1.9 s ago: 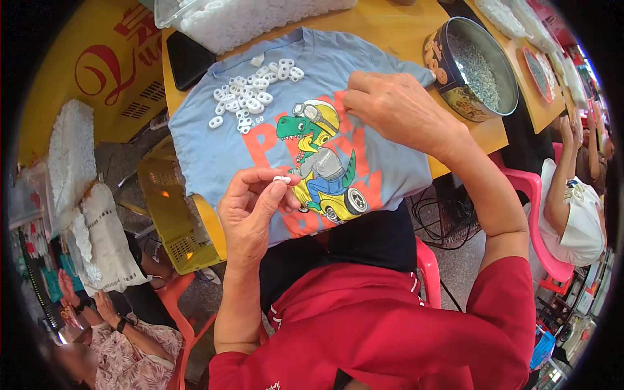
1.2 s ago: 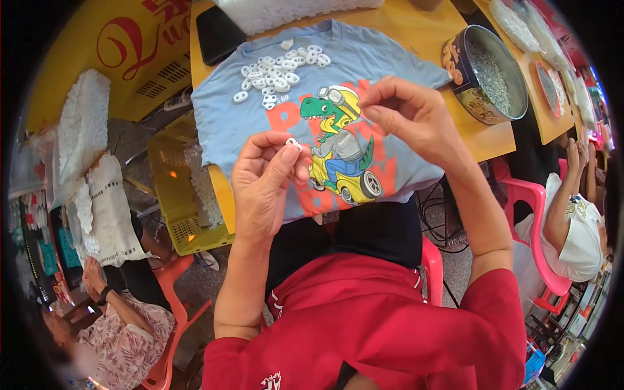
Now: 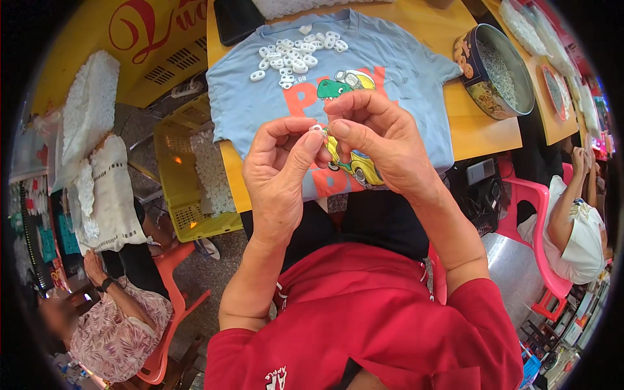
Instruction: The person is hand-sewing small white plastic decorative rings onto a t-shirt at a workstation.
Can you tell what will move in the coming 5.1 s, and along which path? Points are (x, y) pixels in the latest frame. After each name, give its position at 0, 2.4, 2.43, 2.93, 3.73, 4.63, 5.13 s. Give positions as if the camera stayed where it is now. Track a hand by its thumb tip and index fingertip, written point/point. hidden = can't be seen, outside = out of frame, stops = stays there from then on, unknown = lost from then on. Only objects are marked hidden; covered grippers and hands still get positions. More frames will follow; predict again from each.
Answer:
small white plastic two-ring insert: (318, 130) (317, 145) (318, 144) (327, 156) (332, 157) (346, 166) (332, 161)
left hand: (313, 138)/(309, 123) (304, 140)/(319, 155) (304, 140)/(319, 156) (313, 148)/(325, 165) (314, 144)/(328, 168) (326, 155)/(342, 177) (323, 148)/(334, 168)
right hand: (339, 125)/(331, 109) (334, 137)/(337, 127) (334, 137)/(339, 127) (334, 155)/(340, 153) (346, 154)/(355, 153) (356, 162)/(372, 163) (345, 161)/(359, 159)

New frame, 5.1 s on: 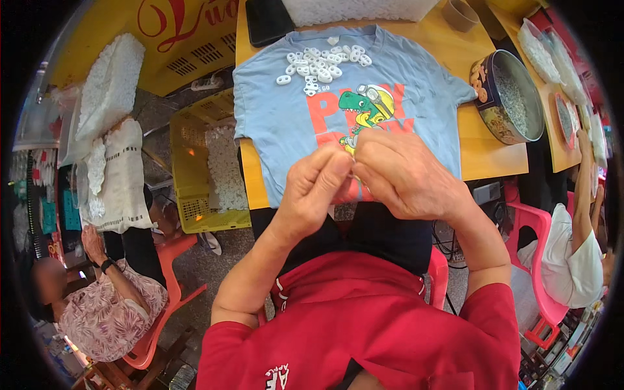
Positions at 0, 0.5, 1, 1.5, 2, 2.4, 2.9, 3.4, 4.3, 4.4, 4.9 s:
small white plastic two-ring insert: (349, 169) (337, 163) (306, 153) (279, 145) (279, 146) (288, 149) (304, 154) stops
white oval two-hole plastic shell: (283, 80) (283, 80) (283, 80) (283, 80) (280, 86) (310, 130) (317, 139) (308, 147) stops
left hand: (342, 155)/(349, 176) (321, 155)/(330, 177) (323, 161)/(334, 182) (266, 142)/(281, 164) (268, 143)/(281, 166) (276, 147)/(291, 166) (290, 150)/(302, 174) (290, 151)/(302, 175) (295, 149)/(309, 170) stops
right hand: (361, 171)/(374, 170) (347, 162)/(357, 164) (335, 162)/(349, 167) (296, 79)/(297, 73) (281, 86)/(278, 80) (318, 123)/(308, 121) (326, 132)/(318, 126) (323, 147)/(312, 135) (327, 147)/(320, 131) (327, 149)/(321, 130) (322, 155)/(316, 136)

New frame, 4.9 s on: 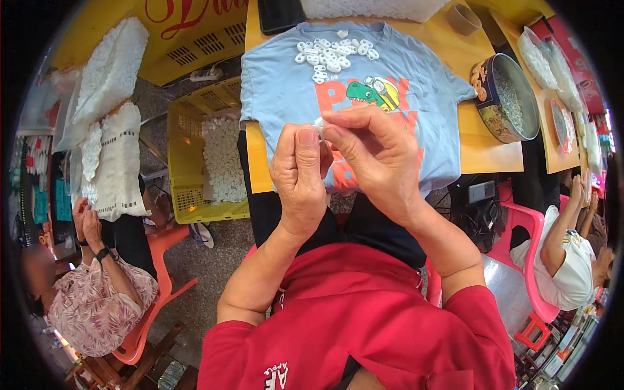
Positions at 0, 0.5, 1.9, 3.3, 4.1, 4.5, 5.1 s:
white oval two-hole plastic shell: (320, 125) (320, 129) (322, 130) hidden (349, 121) (344, 125) (341, 125)
left hand: (304, 132)/(319, 149) (303, 133)/(319, 151) (307, 141)/(317, 160) (310, 137)/(327, 154) (317, 136)/(327, 152) (317, 132)/(327, 148) (320, 131)/(327, 150)
right hand: (333, 136)/(328, 118) (336, 134)/(327, 117) (334, 140)/(330, 123) (340, 136)/(335, 128) (363, 120)/(342, 107) (359, 122)/(337, 109) (357, 122)/(338, 110)

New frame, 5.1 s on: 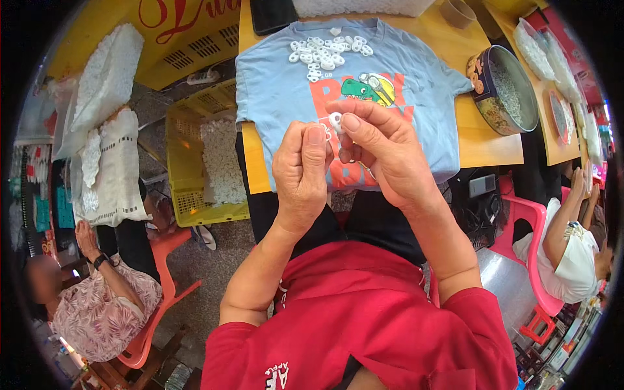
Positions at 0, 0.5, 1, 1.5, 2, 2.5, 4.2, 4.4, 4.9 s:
white oval two-hole plastic shell: (336, 123) (329, 124) (325, 126) (317, 128) (314, 137) (310, 133) (339, 110) stops
left hand: (315, 130)/(323, 149) (315, 133)/(325, 146) (312, 137)/(323, 153) (305, 136)/(314, 156) (301, 145)/(309, 163) (298, 139)/(310, 158) (335, 129)/(323, 104) (340, 130)/(331, 105) (332, 131)/(324, 105)
right hand: (352, 119)/(333, 108) (340, 130)/(330, 112) (337, 135)/(326, 116) (331, 137)/(320, 118) (325, 145)/(317, 128) (323, 141)/(316, 125) (354, 110)/(337, 96) (353, 116)/(337, 99) (348, 128)/(337, 99)

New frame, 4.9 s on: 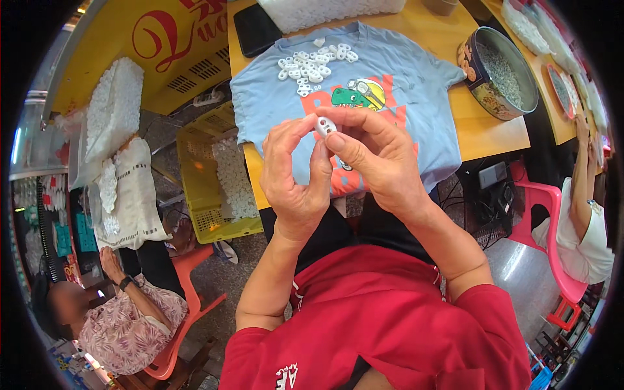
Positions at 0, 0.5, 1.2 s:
left hand: (322, 144)/(309, 121) (322, 143)/(308, 127) (329, 137)/(319, 130)
right hand: (334, 141)/(322, 113) (334, 142)/(326, 116) (343, 131)/(333, 114)

